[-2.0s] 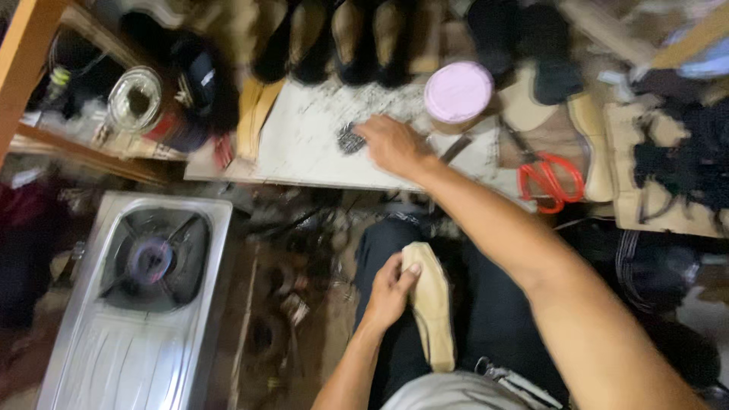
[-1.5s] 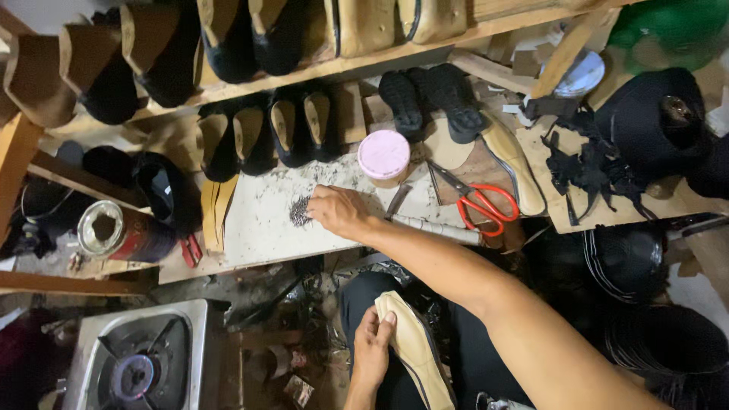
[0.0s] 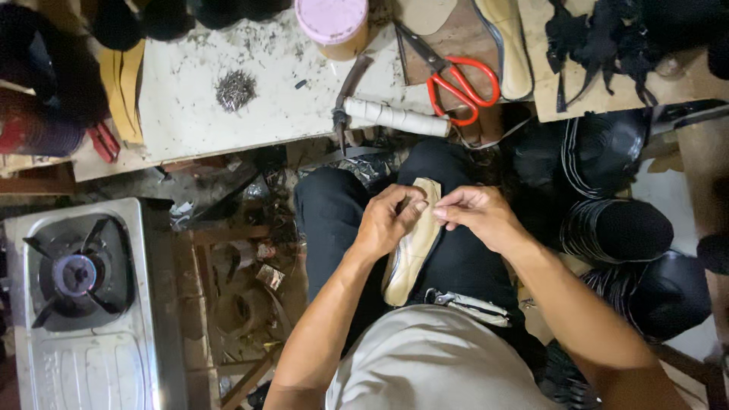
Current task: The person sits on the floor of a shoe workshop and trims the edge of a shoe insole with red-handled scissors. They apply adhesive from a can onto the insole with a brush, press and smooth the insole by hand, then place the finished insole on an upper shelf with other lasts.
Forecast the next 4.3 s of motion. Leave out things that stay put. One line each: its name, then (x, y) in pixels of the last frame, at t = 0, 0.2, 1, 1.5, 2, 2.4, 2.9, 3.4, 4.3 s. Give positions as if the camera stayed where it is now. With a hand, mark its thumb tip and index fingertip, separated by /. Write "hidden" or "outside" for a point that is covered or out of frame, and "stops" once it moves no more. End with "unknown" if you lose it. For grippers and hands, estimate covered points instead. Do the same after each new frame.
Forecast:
wooden shoe last with insole: (413, 243) (410, 240) (411, 240) (406, 241) (406, 238) (406, 240) (406, 239) (393, 228) (343, 261)
hammer with white handle: (382, 114) (382, 114) (376, 110) (468, 218) (462, 231) (454, 230) (454, 226) (364, 106) (366, 109)
left hand: (424, 208)/(422, 195) (422, 212)/(419, 191) (415, 213)/(419, 206) (413, 211)/(414, 204) (415, 212)/(414, 203) (421, 218)/(407, 195) (421, 216)/(407, 188) (408, 229)/(381, 179) (307, 219)/(316, 205)
right hand: (441, 211)/(438, 209) (436, 210)/(434, 207) (405, 138)/(408, 122) (454, 231)/(453, 212) (468, 259)/(474, 248) (465, 255)/(467, 238) (454, 242)/(455, 223) (386, 131)/(373, 107) (455, 95)/(461, 59)

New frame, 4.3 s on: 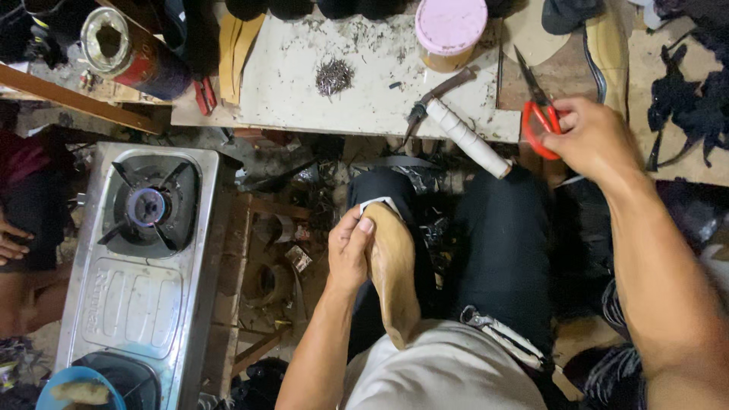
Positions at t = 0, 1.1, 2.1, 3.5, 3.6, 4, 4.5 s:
wooden shoe last with insole: (391, 271) (409, 295) (417, 298) (326, 218) (314, 222) (317, 233) (306, 257)
red-handled scissors: (539, 107) (459, 286) (462, 280) (458, 260) (454, 268) (452, 271) (459, 290)
left hand: (368, 222)/(378, 210) (381, 245)/(403, 235) (401, 254)/(417, 244) (398, 243)/(392, 217) (387, 242)/(379, 215) (394, 261)/(387, 232) (391, 284)/(384, 255)
right hand: (540, 141)/(555, 107) (454, 297)/(471, 291) (455, 293)/(460, 262) (438, 278)/(449, 262) (441, 289)/(457, 267) (437, 293)/(455, 270) (458, 302)/(462, 292)

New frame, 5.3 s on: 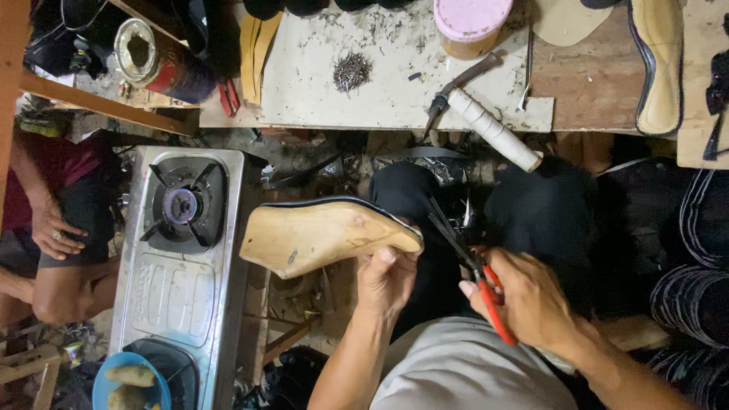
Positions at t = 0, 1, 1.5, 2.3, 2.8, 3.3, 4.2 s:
wooden shoe last with insole: (327, 235) (451, 242) (442, 242) (426, 302) (420, 287) (417, 274) outside
red-handled scissors: (477, 270) (570, 210) (553, 259) (480, 280) (541, 179) (574, 99) (598, 106)
left hand: (391, 255)/(391, 223) (431, 295)/(433, 261) (355, 213)/(360, 193) (426, 265)/(428, 245) (415, 250)/(419, 227) (380, 221)/(385, 204) (441, 217)/(442, 205)
right hand: (464, 288)/(484, 270) (547, 237)/(520, 215) (515, 287)/(504, 259) (463, 318)/(480, 264) (527, 205)/(558, 197) (544, 161)/(554, 133) outside

